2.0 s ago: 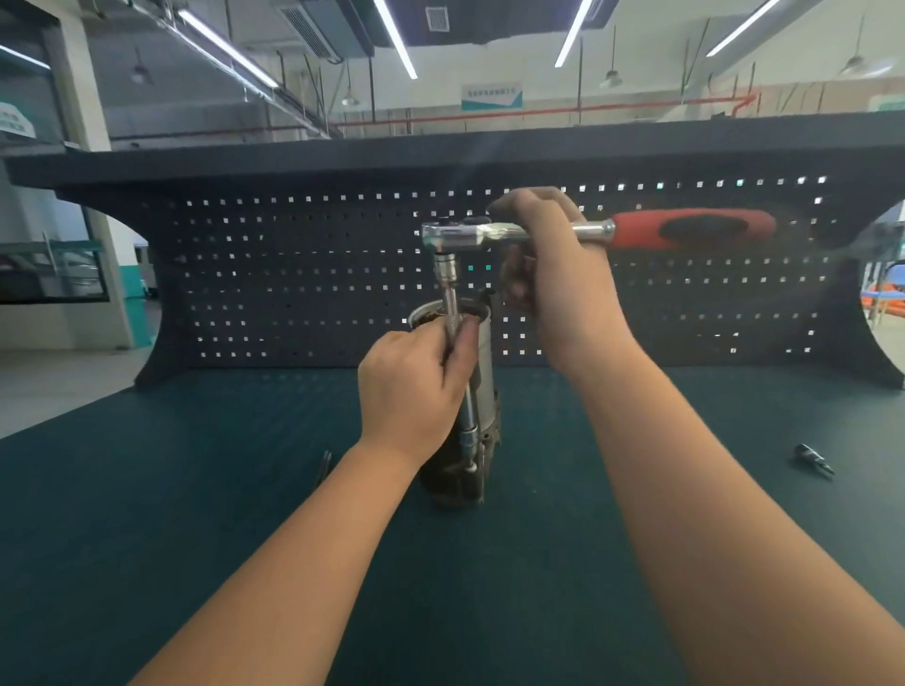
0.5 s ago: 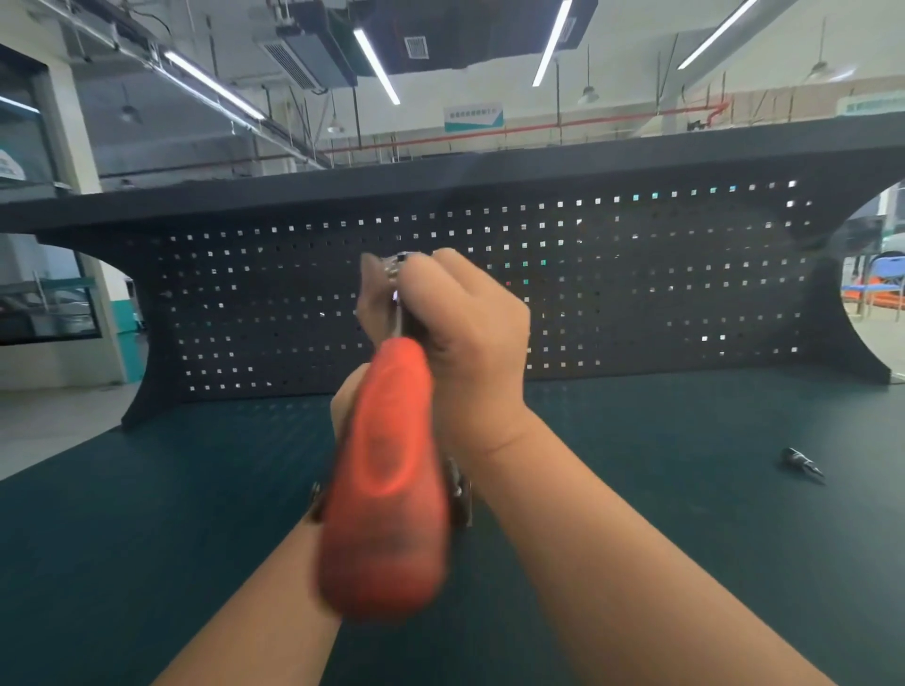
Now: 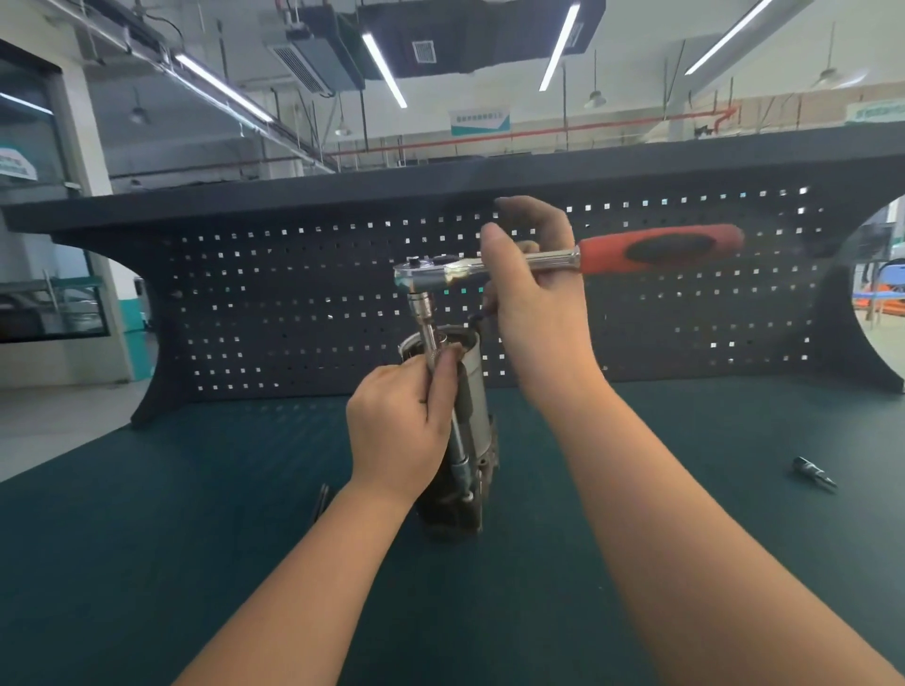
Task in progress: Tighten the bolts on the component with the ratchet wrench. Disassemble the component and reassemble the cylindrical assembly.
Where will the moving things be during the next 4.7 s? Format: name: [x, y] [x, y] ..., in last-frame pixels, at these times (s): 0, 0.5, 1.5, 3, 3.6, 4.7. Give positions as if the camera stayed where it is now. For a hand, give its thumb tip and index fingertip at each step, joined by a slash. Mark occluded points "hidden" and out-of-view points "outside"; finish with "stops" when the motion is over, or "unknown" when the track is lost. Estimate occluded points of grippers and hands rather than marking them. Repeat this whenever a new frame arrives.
ratchet wrench with red handle: [568, 260] [423, 309] [442, 302] [779, 527] [777, 507] [777, 507]
steel extension bar: [443, 379] hidden hidden [652, 493] [644, 475] [644, 475]
small chrome socket: [464, 482] hidden hidden [611, 455] hidden [606, 442]
gray and black cylindrical motor assembly: [461, 436] [450, 521] [444, 492] [403, 412] [492, 410] [490, 468]
left hand: [445, 330]/[436, 396] [419, 370]/[438, 407] [421, 379]/[428, 402] [466, 370]/[453, 359] [526, 469]/[534, 393] [497, 548]/[458, 447]
right hand: [491, 231]/[492, 209] [349, 240]/[329, 233] [394, 228]/[400, 204] [768, 487]/[788, 507] [561, 432]/[565, 407] [575, 477]/[559, 438]

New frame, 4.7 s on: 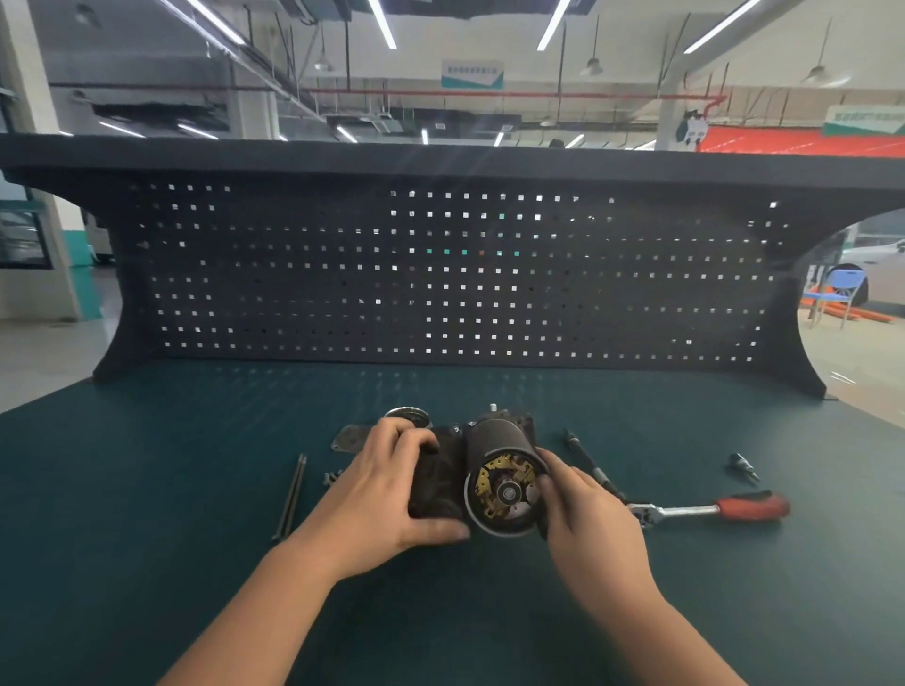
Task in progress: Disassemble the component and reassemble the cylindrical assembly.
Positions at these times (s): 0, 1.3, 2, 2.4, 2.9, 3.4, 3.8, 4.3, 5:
ratchet wrench with red handle: [707, 509] [768, 451] [724, 549] [714, 535] [637, 535] [660, 526] [676, 533] [727, 493] [684, 536]
steel extension bar: [601, 477] [654, 442] [592, 435] [515, 431] [599, 468] [619, 473] [620, 483] [724, 442] [711, 463]
small chrome socket: [571, 440] [543, 459] [473, 454] [413, 450] hidden hidden hidden [475, 490] [520, 477]
gray and black cylindrical motor assembly: [477, 474] [525, 480] [560, 496] stops
left hand: [470, 530]/[437, 434] [584, 499]/[558, 408] [488, 451]/[502, 456] [440, 442]/[450, 448] [534, 483]/[517, 490] [575, 493]/[537, 529] [590, 497]/[535, 543] [472, 462]/[489, 460] [520, 478]/[536, 461]
right hand: [541, 469]/[530, 433] [755, 392]/[746, 433] [676, 409]/[628, 390] [681, 403]/[655, 386] [633, 422]/[637, 429] [656, 423]/[667, 432] [652, 427]/[668, 432] [769, 464]/[780, 463] [705, 419]/[662, 452]

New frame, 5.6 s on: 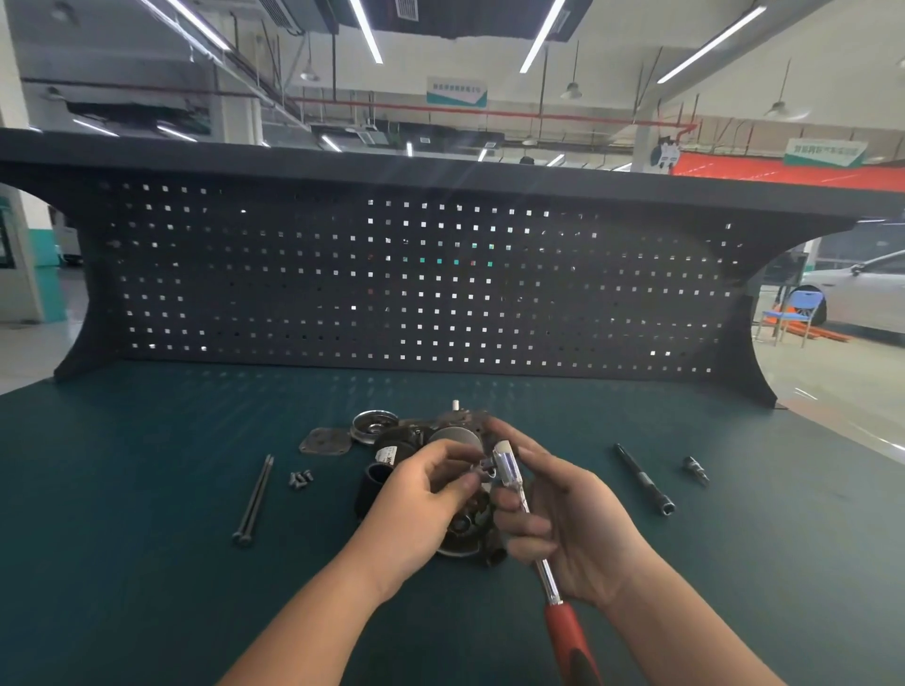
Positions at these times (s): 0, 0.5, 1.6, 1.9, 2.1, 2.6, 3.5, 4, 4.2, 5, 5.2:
ratchet wrench with red handle: [550, 588] [554, 591] [560, 593] [606, 532] [623, 548] [598, 552] stops
small chrome socket: [484, 467] [481, 468] [489, 473] [558, 436] [566, 457] [583, 499] stops
gray and black cylindrical motor assembly: [438, 488] [438, 488] [438, 488] [433, 487] [432, 486] [428, 484] [452, 476] [461, 430] [451, 443] [419, 450] [430, 449]
left hand: [474, 473]/[489, 460] [475, 474]/[489, 462] [483, 465]/[474, 505] [396, 416]/[404, 432] [426, 452]/[389, 431] [430, 469]/[391, 434] [454, 479]/[445, 485] [519, 462]/[517, 448] [477, 496]/[484, 493] [420, 450]/[409, 433] [408, 419]/[412, 436]
right hand: [508, 451]/[475, 421] [504, 454]/[479, 431] [508, 462]/[493, 478] [562, 448]/[561, 434] [580, 491]/[574, 456] [470, 477]/[498, 452] [476, 495]/[520, 490] [479, 408]/[482, 393] [456, 406]/[426, 385] [452, 470]/[498, 400] [428, 444]/[476, 409]

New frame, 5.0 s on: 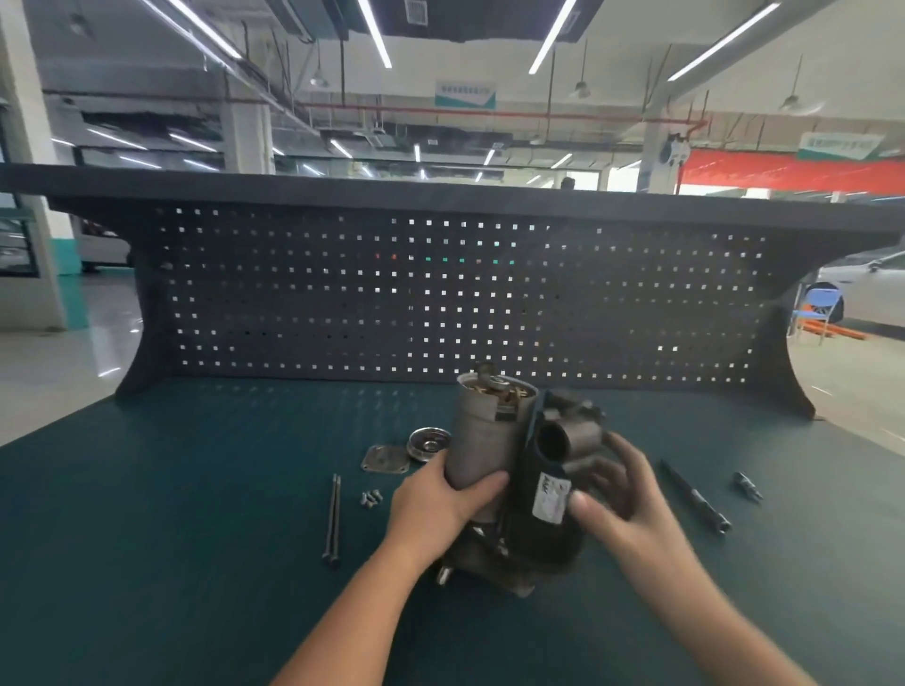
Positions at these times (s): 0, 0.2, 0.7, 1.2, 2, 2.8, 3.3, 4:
gray and black cylindrical motor assembly: [512, 481] [513, 477] [531, 477] [527, 481] [543, 488] [556, 492] [538, 502] [535, 495]
round metal end cap: [428, 444] [428, 444] [440, 442] [425, 350] [540, 391] [552, 399] [531, 394] [550, 399]
left hand: [509, 479]/[486, 459] [493, 449]/[484, 460] [452, 461]/[437, 430] [403, 318]/[431, 338] [550, 414]/[530, 364] [580, 448]/[527, 372] [580, 460]/[491, 363] [346, 434]/[354, 450]
right hand: [561, 506]/[583, 433] [513, 473]/[555, 439] [539, 479]/[576, 453] [531, 505]/[571, 457] [550, 503]/[588, 452] [618, 494]/[629, 423] [525, 413]/[509, 349] [530, 434]/[500, 353]

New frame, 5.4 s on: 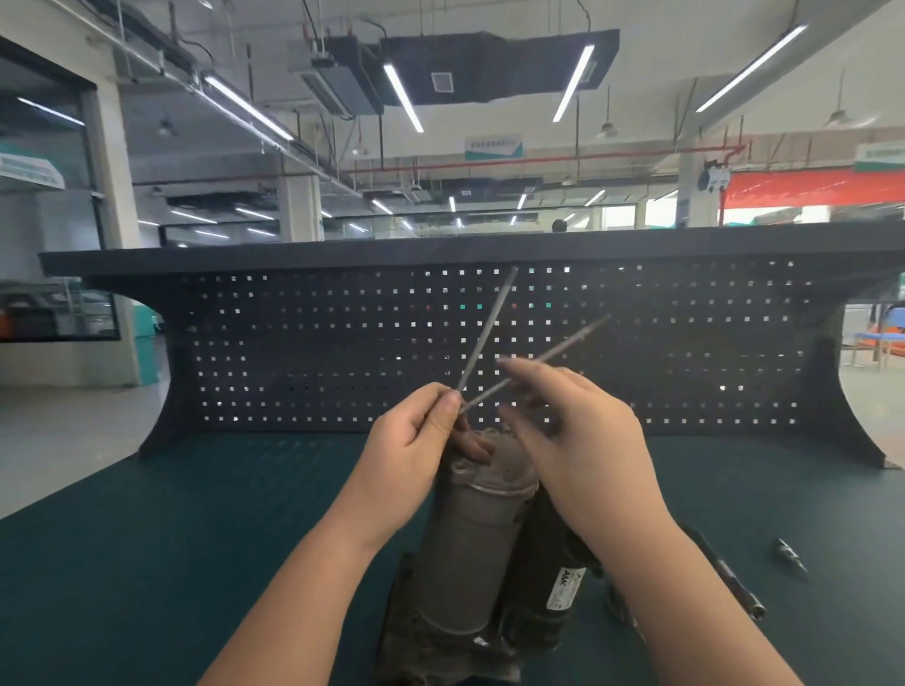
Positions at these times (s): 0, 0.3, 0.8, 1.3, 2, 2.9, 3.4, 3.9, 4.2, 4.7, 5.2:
gray and black cylindrical motor assembly: [488, 566] [484, 560] [476, 558] [474, 560] [478, 560] [491, 565] [492, 557] [496, 559] [500, 557] [500, 552] [502, 548]
long steel bolt: [534, 364] [567, 361] [513, 385] [519, 370] [457, 454] [458, 563] [460, 554] [450, 554] [456, 554] [452, 549] [458, 543]
long steel bolt: [485, 334] [449, 330] [424, 324] [447, 332] [435, 314] [611, 361] [585, 369] [588, 370] [581, 369] [557, 358] [538, 416]
left hand: [459, 391]/[474, 427] [440, 383]/[451, 414] [432, 381]/[446, 405] [442, 386]/[454, 416] [441, 382]/[455, 394] [546, 514]/[501, 462] [539, 483]/[490, 406] [545, 499]/[501, 426] [536, 493]/[504, 438] [534, 506]/[505, 442] [521, 477]/[509, 412]
right hand: [500, 407]/[493, 355] [565, 368]/[562, 353] [514, 367]/[498, 400] [508, 363]/[497, 403] [441, 407]/[451, 412] [615, 340]/[587, 363] [569, 356]/[557, 379] [567, 360]/[550, 369] [563, 366]/[558, 337] [542, 373]/[536, 350] [543, 362]/[559, 338]

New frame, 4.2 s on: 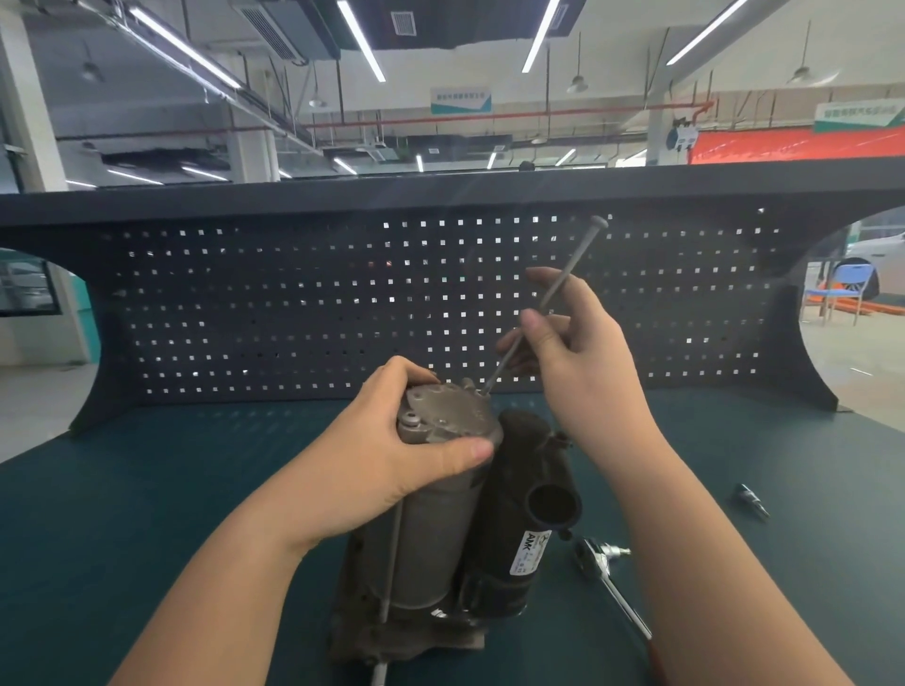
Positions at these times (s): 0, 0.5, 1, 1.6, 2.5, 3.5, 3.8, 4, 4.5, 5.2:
round metal end cap: [448, 414] [446, 414] [446, 410] [453, 421] [430, 429] [429, 428] [426, 427] [441, 421] [447, 413] [452, 422]
long steel bolt: [396, 528] [393, 524] [399, 519] [397, 518] [387, 512] [376, 506] [374, 513] [390, 498] [391, 506] [390, 531]
long steel bolt: [544, 306] [517, 296] [496, 368] hidden hidden hidden hidden hidden [485, 381] [470, 380]
left hand: [493, 452]/[459, 391] [491, 467]/[460, 397] [474, 434]/[465, 362] [442, 457]/[424, 421] [405, 638]/[357, 603] [322, 550]/[334, 542] [406, 603]/[362, 477] [379, 506]/[344, 415] [478, 429]/[464, 356] [493, 495]/[469, 355]
right hand: [526, 310]/[520, 275] [503, 317]/[495, 291] [502, 302]/[522, 279] [458, 382]/[458, 380] [394, 426]/[391, 412] [401, 413]/[396, 414] [369, 424]/[420, 419] [440, 334]/[438, 367] [502, 355]/[495, 368] [462, 383]/[477, 386]

